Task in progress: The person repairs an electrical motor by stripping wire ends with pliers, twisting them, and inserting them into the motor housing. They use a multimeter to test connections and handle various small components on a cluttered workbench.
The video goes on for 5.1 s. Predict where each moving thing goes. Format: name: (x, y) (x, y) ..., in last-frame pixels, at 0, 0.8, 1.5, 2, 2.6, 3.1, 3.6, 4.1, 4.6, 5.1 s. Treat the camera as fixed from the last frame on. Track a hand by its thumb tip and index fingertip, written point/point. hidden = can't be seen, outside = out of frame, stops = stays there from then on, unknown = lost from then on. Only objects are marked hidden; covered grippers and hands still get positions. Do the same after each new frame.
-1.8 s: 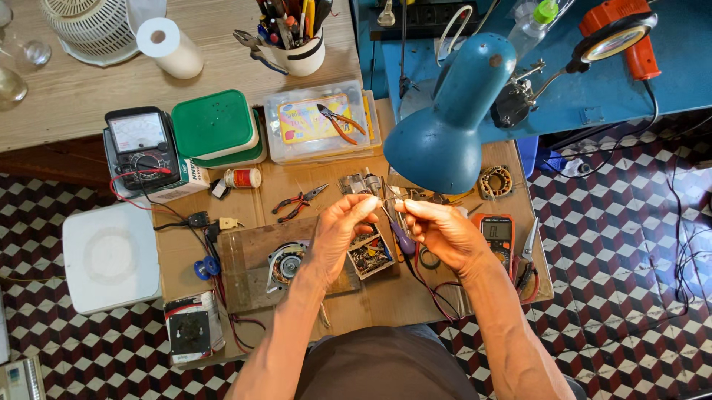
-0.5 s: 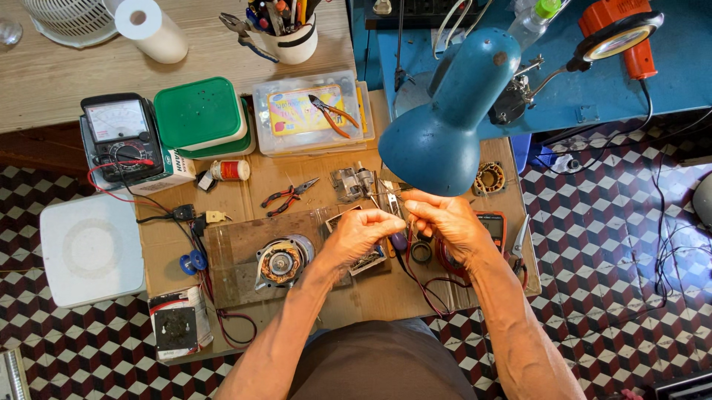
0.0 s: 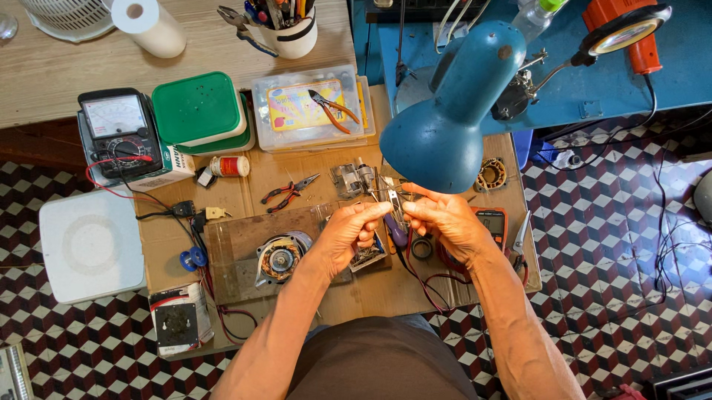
thin strand of wire: (397, 206) (396, 207) (392, 209) (391, 195) (386, 210) (348, 185) (342, 172) (355, 194) (321, 192) (279, 190)
left hand: (384, 206)/(381, 213) (388, 203)/(387, 207) (387, 202)/(387, 204) (364, 192)/(375, 191) (352, 199)/(359, 181) (302, 172)/(308, 162) (258, 161)/(248, 142) (219, 162)/(202, 142) (209, 165)/(196, 140) (235, 180)/(230, 149)
right hand: (408, 204)/(404, 187) (406, 212)/(401, 193) (400, 220)/(396, 197) (415, 223)/(413, 195) (435, 243)/(435, 216) (457, 247)/(459, 221) (473, 237)/(471, 212) (498, 233)/(501, 207) (507, 232)/(506, 208) (513, 260)/(511, 240)

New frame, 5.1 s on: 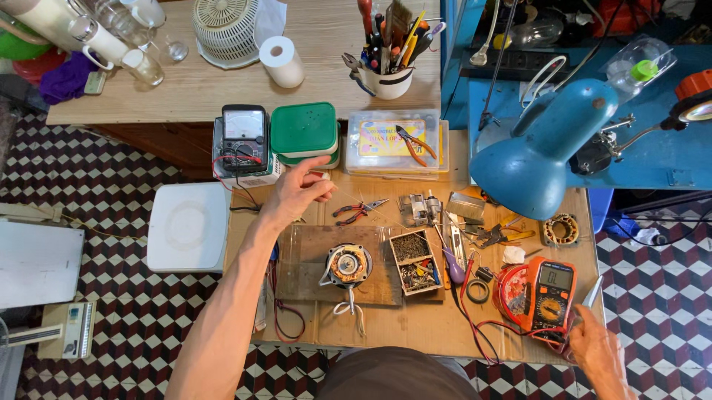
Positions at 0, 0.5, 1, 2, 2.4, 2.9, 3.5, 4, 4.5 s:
thin strand of wire: (362, 200) (388, 216) (384, 264) (362, 267) (369, 290) (366, 316) (361, 315) (372, 290) (404, 292)
left hand: (330, 183)/(330, 159) (376, 235)/(376, 210) (378, 270)/(384, 244) (349, 273)/(354, 246) (359, 295)/(362, 287) (357, 320)/(362, 314) (348, 317)/(354, 318) (335, 282)/(335, 275) (383, 287)/(350, 241)
right hand: (577, 327)/(577, 306) (524, 304)/(535, 283) (384, 280)/(396, 266) (376, 284)/(379, 277) (375, 298)/(378, 288) (369, 326)/(371, 317) (365, 324)/(368, 318) (409, 307)/(409, 302) (413, 299)/(413, 295)

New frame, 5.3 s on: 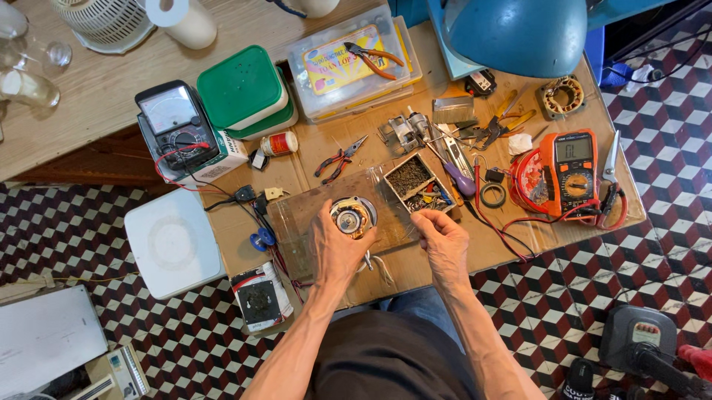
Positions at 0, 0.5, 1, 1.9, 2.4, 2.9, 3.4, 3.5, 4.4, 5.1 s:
small electric motor with copper windings: (350, 219) (313, 237) (305, 238) (343, 226) (347, 226) (343, 223) (337, 225) (339, 223) (331, 185) (315, 156)
thin strand of wire: (407, 210) (416, 217) (408, 229) (401, 237) (385, 226) (385, 230) (383, 236) (384, 237) (380, 201) (356, 181)
left hand: (374, 231)/(327, 199) (340, 249)/(297, 217) (303, 246)/(308, 224) (342, 252)/(356, 194) (351, 250)/(350, 198) (346, 250)/(323, 212) (365, 249)/(319, 197) (369, 246)/(325, 192) (344, 215)/(330, 168) (318, 186)/(313, 150)
right hand: (416, 218)/(415, 216) (424, 219)/(422, 219) (418, 234)/(416, 234) (409, 244)/(407, 242) (393, 231)/(390, 230) (392, 232)/(391, 232) (391, 241)/(389, 240) (392, 241)/(391, 240) (390, 208)/(387, 210) (365, 184)/(359, 188)

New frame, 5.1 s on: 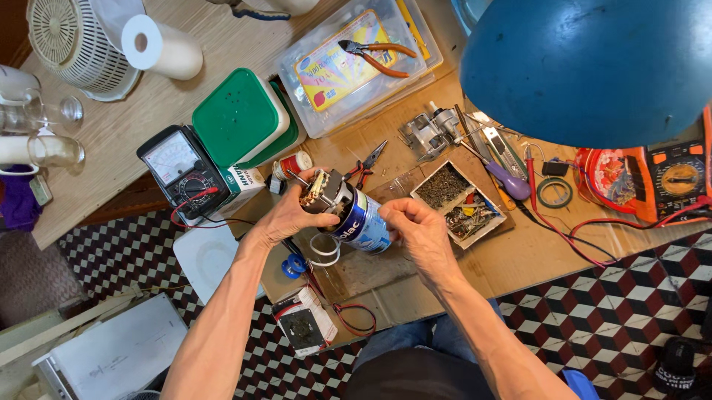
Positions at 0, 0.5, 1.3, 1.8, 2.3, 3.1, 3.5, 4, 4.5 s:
small electric motor with copper windings: (324, 191) (323, 188) (324, 198) (324, 209) (324, 217) (328, 229) (329, 228) (328, 231) (335, 246)
thin strand of wire: (376, 209) (350, 205) (343, 198) (343, 206) (343, 215) (349, 227) (351, 227) (350, 227) (359, 227)
left hand: (334, 222)/(326, 171) (331, 218)/(330, 169) (332, 233)/(333, 174) (334, 245)/(330, 184) (337, 254)/(328, 189) (346, 265)/(325, 197) (351, 262)/(326, 196) (350, 264)/(323, 201) (353, 280)/(330, 212)
right hand: (386, 212)/(382, 216) (365, 211)/(361, 214) (346, 202)/(351, 204) (345, 212)/(350, 213) (343, 224)/(349, 224) (349, 238)/(356, 239) (350, 236)/(357, 235) (352, 238)/(358, 237) (362, 232)/(364, 234)

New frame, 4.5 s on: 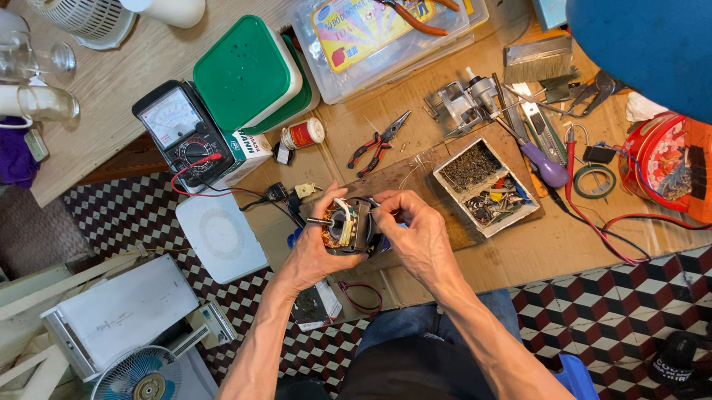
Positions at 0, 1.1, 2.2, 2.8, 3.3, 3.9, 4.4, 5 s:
small electric motor with copper windings: (347, 226) (352, 230) (374, 242) (375, 247) (377, 244) (386, 238) stops
thin strand of wire: (375, 208) (385, 209) (395, 227) (415, 219) (414, 220) (402, 229) stops
left hand: (364, 263)/(344, 189) (368, 266)/(350, 192) (387, 272)/(369, 209) (400, 280)/(369, 218) (385, 256)/(374, 232) (384, 240)/(376, 230) stops
right hand: (377, 214)/(380, 216) (388, 224)/(390, 226) (399, 239)/(400, 231) (421, 227)/(420, 218) (419, 225)/(419, 216) (408, 233)/(410, 225) (414, 231)/(413, 227) (414, 233)/(415, 232)

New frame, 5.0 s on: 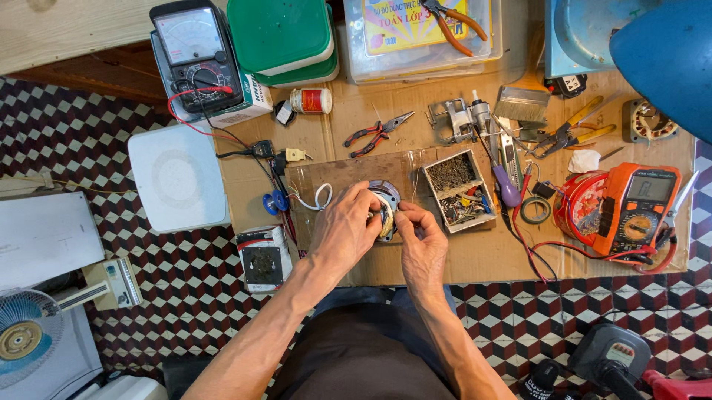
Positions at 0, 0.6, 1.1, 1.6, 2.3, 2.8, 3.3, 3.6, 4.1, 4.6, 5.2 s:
thin strand of wire: (395, 211) (395, 212) (398, 212) (388, 198) (400, 183) (395, 203) (397, 175) (424, 176) (409, 179) (418, 145) (475, 164)
left hand: (377, 217)/(371, 207) (377, 214)/(371, 213) (372, 215)/(365, 212) (377, 200)/(370, 199) (397, 200)/(397, 190) (364, 202)/(364, 197) (368, 146)/(365, 148) (408, 162)/(396, 160) (378, 135)/(370, 131) outside (454, 69)/(457, 79)
right hand: (400, 217)/(399, 217) (398, 217)/(400, 214) (413, 217)/(415, 209) (399, 211)/(395, 195) (413, 185)/(408, 182) (420, 216)/(426, 207) (425, 202)/(430, 198) (451, 188)/(453, 179) (446, 198)/(447, 192) (429, 205)/(433, 200) (494, 222)/(491, 230)

